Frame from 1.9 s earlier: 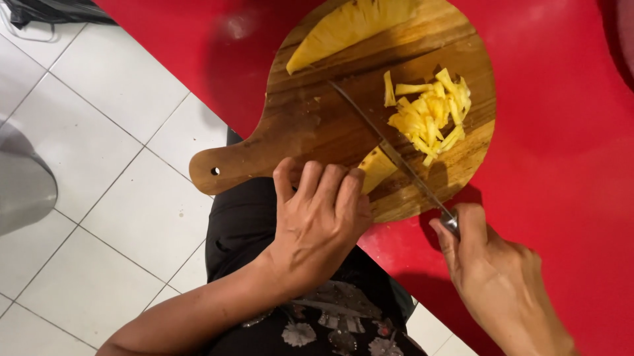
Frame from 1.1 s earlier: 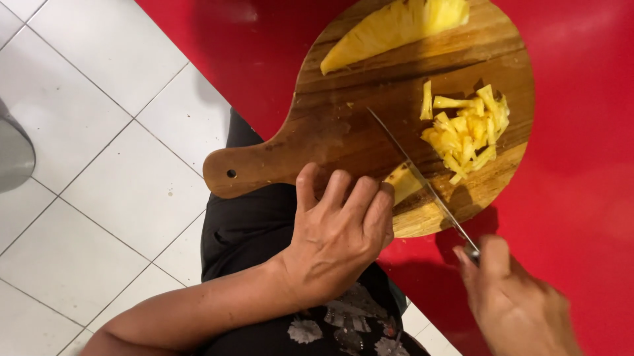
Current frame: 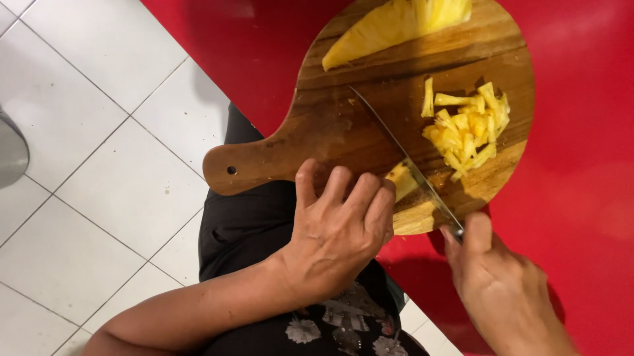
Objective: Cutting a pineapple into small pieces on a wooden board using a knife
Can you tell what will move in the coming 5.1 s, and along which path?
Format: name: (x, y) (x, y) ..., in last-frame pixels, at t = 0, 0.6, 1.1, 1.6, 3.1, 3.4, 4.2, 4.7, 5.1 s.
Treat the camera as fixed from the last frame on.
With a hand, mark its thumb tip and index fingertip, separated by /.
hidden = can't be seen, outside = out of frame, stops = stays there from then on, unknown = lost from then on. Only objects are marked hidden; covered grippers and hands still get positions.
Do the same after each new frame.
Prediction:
kitchen knife: (416, 174) (422, 178) (413, 166) (417, 183) (413, 176) (408, 181) (410, 188) (393, 166) (408, 186)
short pineapple wedge: (399, 181) (403, 184) (403, 186) (399, 185) (393, 193) (391, 192) (391, 197) stops
left hand: (378, 183)/(381, 193) (378, 188)/(380, 198) (382, 192)/(381, 198) (379, 188)/(378, 201) (376, 206)/(369, 204) (367, 199)/(367, 202) (361, 201)/(363, 211) (360, 205)/(371, 203) (368, 202)/(371, 209)
right hand: (438, 245)/(473, 245) (452, 250)/(484, 252) (438, 235)/(471, 236) (446, 261)/(483, 253) (443, 249)/(473, 246) (435, 262)/(465, 263) (443, 256)/(472, 256) (424, 233)/(456, 229) (442, 255)/(472, 252)

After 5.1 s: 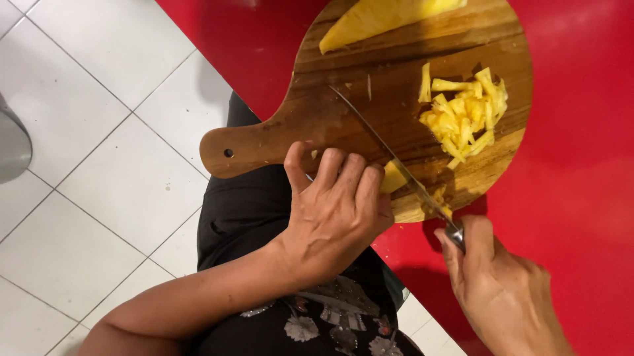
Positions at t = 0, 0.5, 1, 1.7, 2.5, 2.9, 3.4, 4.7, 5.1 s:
kitchen knife: (406, 174) (393, 165) (419, 169) (413, 150) (394, 151) (413, 177) (407, 147) (396, 176) (395, 149)
short pineapple wedge: (391, 177) (388, 177) (392, 170) (387, 171) (383, 168) (382, 169) (382, 172) (383, 170) (383, 176)
left hand: (364, 183)/(367, 189) (365, 182)/(365, 192) (371, 177)/(364, 182) (367, 176)/(361, 192) (363, 168)/(361, 192) (361, 167)/(360, 192) (366, 168)/(359, 195) (371, 172)/(366, 184) (378, 172)/(363, 194)
right hand: (440, 243)/(470, 240) (432, 230)/(456, 227) (450, 241)/(484, 235) (444, 215)/(473, 216) (430, 220)/(457, 216) (441, 254)/(474, 246) (438, 216)/(468, 207) (430, 244)/(461, 238) (425, 223)/(458, 222)

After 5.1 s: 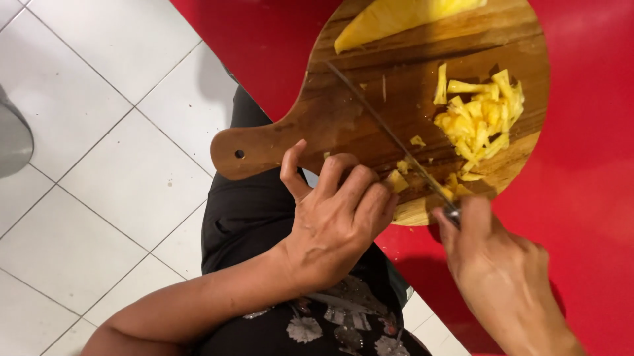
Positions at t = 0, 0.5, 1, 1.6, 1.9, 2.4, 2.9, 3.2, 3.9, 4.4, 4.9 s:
kitchen knife: (404, 151) (393, 180) (411, 153) (389, 154) (401, 166) (439, 210) (448, 141) (449, 196) (421, 184) (413, 166) outside
round wooden cutting board: (420, 103) (420, 103) (420, 103) (420, 103) (420, 103) (420, 103) (420, 103) (451, 168) (438, 113) (430, 103) outside
short pineapple wedge: (396, 182) (392, 179) (393, 186) (390, 168) (407, 176) (419, 172) hidden hidden hidden hidden hidden
pile of chopped pineapple: (480, 117) (480, 117) (480, 117) (480, 117) (480, 117) (480, 117) (463, 103) (470, 125) (470, 125) (470, 125) outside
left hand: (390, 177)/(375, 199) (388, 178)/(378, 197) (393, 179)/(376, 198) (402, 173)/(384, 178) (399, 173)/(391, 185) (349, 147)/(363, 153) (309, 123)/(284, 113) (344, 175)/(330, 112) (299, 185)/(325, 157) (305, 171)/(314, 158) (476, 270)/(455, 234)
right hand: (434, 226)/(467, 226) (431, 253)/(461, 244) (444, 233)/(471, 224) (420, 225)/(450, 224) (427, 242)/(454, 240) (469, 261)/(490, 256) (501, 197)/(525, 178) (479, 243)/(491, 217) (433, 247)/(463, 246) (433, 224)/(461, 224) outside

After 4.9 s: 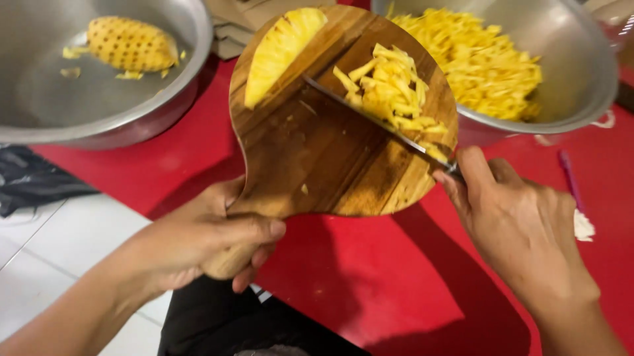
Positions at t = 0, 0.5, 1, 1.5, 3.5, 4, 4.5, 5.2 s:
kitchen knife: (394, 133) (551, 44) outside (572, 1) hidden (349, 145) (331, 149) (319, 186)
round wooden cutting board: (341, 117) (487, 69) (399, 64) (300, 185) (263, 180) (268, 177) stops
long pineapple wedge: (279, 51) (279, 51) (279, 51) (279, 51) (279, 51) (218, 139) (229, 158) (271, 191)
pile of chopped pineapple: (390, 89) (525, 15) hidden hidden hidden hidden hidden hidden
left hand: (282, 231)/(271, 221) (460, 202)/(430, 199) (375, 245)/(351, 236) (281, 331)/(287, 265) (212, 240)/(157, 232) (214, 168)/(194, 159) (224, 195)/(213, 175) (282, 216)/(267, 200)
right hand: (442, 181)/(481, 179) (599, 102)/outside outside (591, 22)/outside unknown

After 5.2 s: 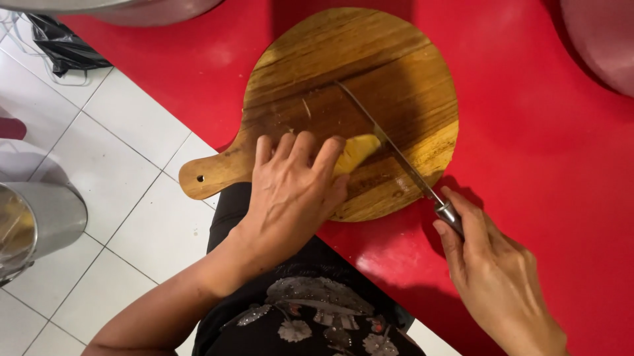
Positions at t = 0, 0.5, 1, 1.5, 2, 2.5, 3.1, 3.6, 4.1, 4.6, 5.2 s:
kitchen knife: (403, 160) (403, 173) (401, 176) (394, 166) (381, 158) (395, 176) (382, 174) (375, 160) (384, 169) (389, 179) (365, 163)
long pineapple wedge: (352, 154) (372, 159) (370, 156) (362, 156) (363, 167) (360, 167) (353, 164) stops
left hand: (344, 176)/(336, 151) (369, 156)/(356, 162) (373, 159)/(359, 161) (368, 170)/(352, 147) (363, 182)/(356, 155) (359, 181)/(356, 155) (352, 175)/(361, 152) (356, 180)/(359, 157) (357, 177)/(358, 157) stops
right hand: (441, 229)/(452, 194) (437, 242)/(450, 211) (421, 246)/(439, 234) (418, 235)/(439, 224) (410, 223)/(427, 210) (424, 241)/(440, 224) (414, 233)/(432, 225) (418, 216)/(432, 206) (432, 216)/(448, 201) (429, 237)/(442, 222) (417, 223)/(427, 202)

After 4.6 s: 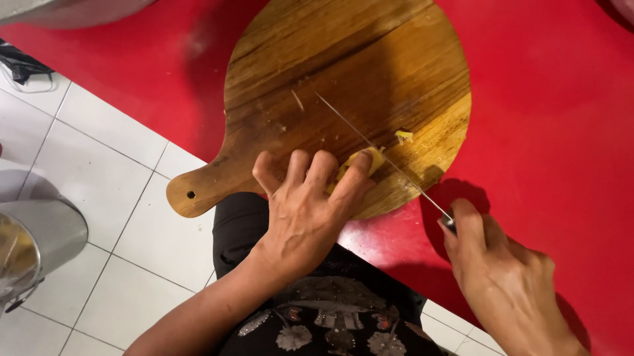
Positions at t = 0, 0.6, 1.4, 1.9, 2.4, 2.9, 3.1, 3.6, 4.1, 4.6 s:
kitchen knife: (398, 169) (372, 155) (394, 179) (377, 171) (388, 173) (372, 169) (375, 157) (381, 192) (370, 171) (397, 159)
long pineapple wedge: (363, 163) (360, 166) (368, 163) (370, 166) (365, 168) (364, 170) (355, 172) (356, 173) (346, 196) (369, 159)
left hand: (364, 176)/(364, 155) (367, 179)/(362, 157) (368, 173)/(360, 157) (372, 178)/(362, 157) (370, 176)/(356, 159) (371, 176)/(357, 160) (367, 176)/(344, 164) (368, 179)/(345, 162) (367, 197)/(336, 175) (389, 175)/(361, 139)
right hand: (449, 228)/(462, 211) (434, 215)/(444, 192) (458, 229)/(468, 219) (450, 237)/(447, 217) (477, 227)/(464, 217) (457, 228)/(444, 207) (473, 211)/(445, 181) (452, 250)/(457, 230) (461, 222)/(438, 198) (461, 223)/(461, 204)

